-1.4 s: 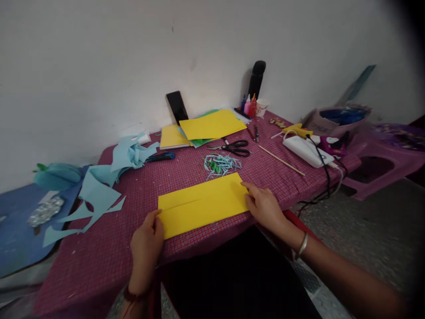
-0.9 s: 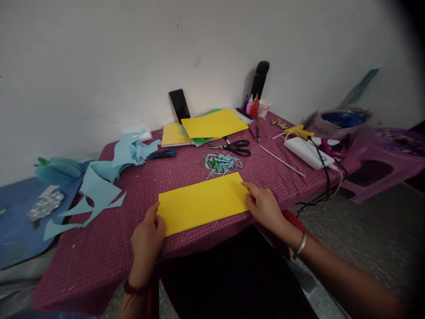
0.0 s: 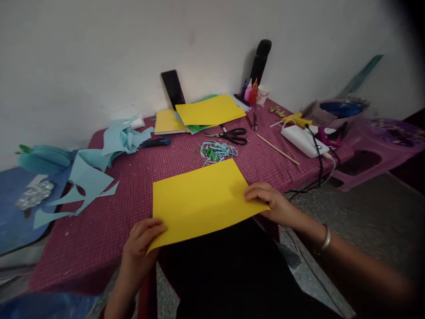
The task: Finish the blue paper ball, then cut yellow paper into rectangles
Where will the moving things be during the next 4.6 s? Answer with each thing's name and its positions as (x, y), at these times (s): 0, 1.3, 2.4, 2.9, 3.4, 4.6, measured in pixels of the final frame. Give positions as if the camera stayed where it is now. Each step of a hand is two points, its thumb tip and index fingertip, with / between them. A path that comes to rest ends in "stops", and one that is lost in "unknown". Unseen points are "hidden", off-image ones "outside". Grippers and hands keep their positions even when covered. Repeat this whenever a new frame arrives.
yellow paper sheet, folded lengthwise: (203, 202) (209, 187) (206, 200) (207, 197) (206, 198) (203, 199)
left hand: (162, 238)/(165, 229) (173, 209)/(170, 221) (167, 218)/(166, 224) (166, 212)/(158, 200) (164, 212)/(166, 206) (163, 214)/(163, 205)
right hand: (251, 206)/(246, 202) (253, 178)/(259, 187) (253, 183)/(255, 185) (246, 177)/(245, 166) (247, 175)/(245, 166) (247, 175)/(243, 175)

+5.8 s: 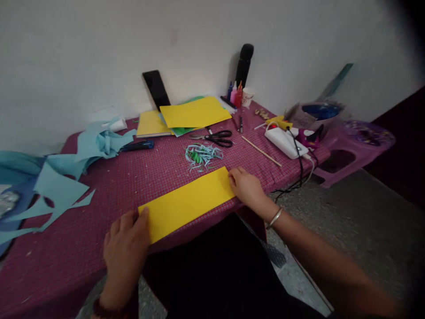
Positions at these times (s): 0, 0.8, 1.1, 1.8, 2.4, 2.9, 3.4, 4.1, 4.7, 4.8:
left hand: (143, 225)/(145, 211) (192, 234)/(199, 210) (210, 236)/(208, 207) (195, 242)/(175, 216) (180, 232)/(158, 209) (187, 229)/(185, 210) (186, 221)/(197, 207) (188, 219)/(199, 209) (198, 218)/(199, 210) (198, 218)/(198, 210)
right hand: (231, 178)/(229, 178) (233, 179)/(232, 178) (229, 183)/(225, 180) (194, 219)/(188, 196) (217, 202)/(215, 183) (227, 204)/(216, 186) (207, 219)/(199, 201) unknown

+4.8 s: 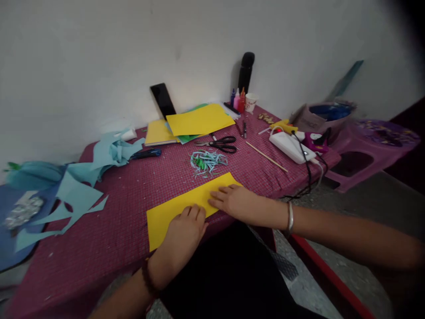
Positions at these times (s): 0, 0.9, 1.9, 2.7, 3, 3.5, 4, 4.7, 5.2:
yellow paper sheet, folded lengthwise: (194, 205) (200, 220) (145, 188) (161, 190) (162, 190) (162, 194) (155, 195) (165, 206) (162, 217)
black-handled scissors: (218, 144) (218, 144) (222, 140) (253, 222) (249, 223) (250, 225) (245, 224) (249, 232) (245, 239)
left hand: (205, 221)/(205, 214) (183, 252)/(188, 232) (152, 204)/(151, 193) (152, 192)/(154, 183) (153, 193)/(155, 183) (153, 195)/(154, 185) (152, 200)/(149, 190) (154, 208)/(148, 199) (158, 222)/(154, 205)
right hand: (223, 206)/(212, 203) (255, 208)/(236, 203) (227, 148)/(226, 139) (281, 231)/(229, 222) (277, 234)/(231, 224) (272, 234)/(230, 225) (265, 234)/(227, 226) (268, 232)/(232, 238) (264, 238)/(230, 250)

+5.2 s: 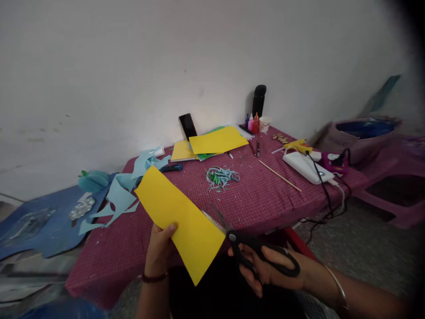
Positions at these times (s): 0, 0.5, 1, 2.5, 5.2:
yellow paper sheet, folded lengthwise: (180, 221) (169, 213) (173, 215) (188, 219) (216, 242)
black-handled scissors: (247, 246) (254, 252) (254, 257) (252, 254) (238, 234)
left hand: (177, 223)/(174, 210) (169, 217)/(165, 208) (168, 217)/(168, 209) (189, 230)/(186, 215) (199, 214)/(200, 209)
right hand: (264, 248)/(234, 258) (272, 257)/(240, 263) (273, 265)/(238, 267) (260, 255)/(241, 280) (239, 241)/(214, 235)

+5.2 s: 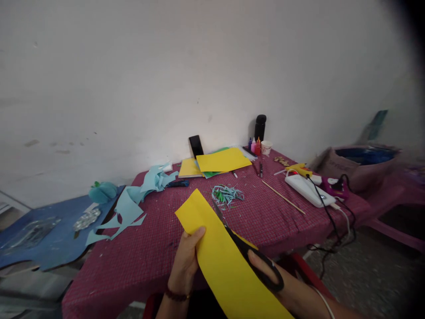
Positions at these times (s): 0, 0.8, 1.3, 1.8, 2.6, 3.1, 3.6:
yellow paper sheet, folded lengthwise: (222, 259) (226, 263) (185, 223) (166, 216) (187, 202) (182, 203) (211, 245)
black-handled scissors: (244, 249) (243, 240) (264, 199) (270, 193) stops
left hand: (207, 229)/(207, 224) (221, 245)/(220, 236) (173, 210)/(171, 203) (177, 199)/(179, 198) (182, 216)/(191, 206) (187, 209)/(186, 199) (183, 278)/(202, 261)
right hand: (245, 254)/(221, 249) (246, 243)/(219, 238) (268, 207)/(266, 197) (275, 198)/(275, 194) (228, 196)/(221, 191) (199, 191)/(199, 192) (246, 239)/(234, 236)

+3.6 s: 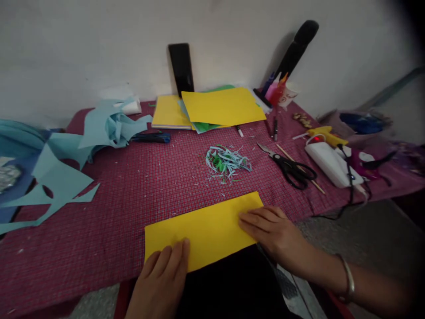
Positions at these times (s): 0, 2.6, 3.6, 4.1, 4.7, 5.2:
yellow paper sheet, folded lengthwise: (205, 233) (204, 219) (204, 219) (204, 219) (212, 229) (208, 235)
left hand: (166, 275)/(191, 248) (158, 228)/(155, 208) (216, 251)/(218, 222) (173, 258)/(157, 230) (165, 247)/(158, 219) (194, 260)/(199, 246)
right hand: (257, 232)/(239, 226) (256, 197)/(251, 187) (238, 229)/(220, 213) (275, 227)/(257, 207) (272, 223)/(271, 194) (275, 234)/(267, 234)

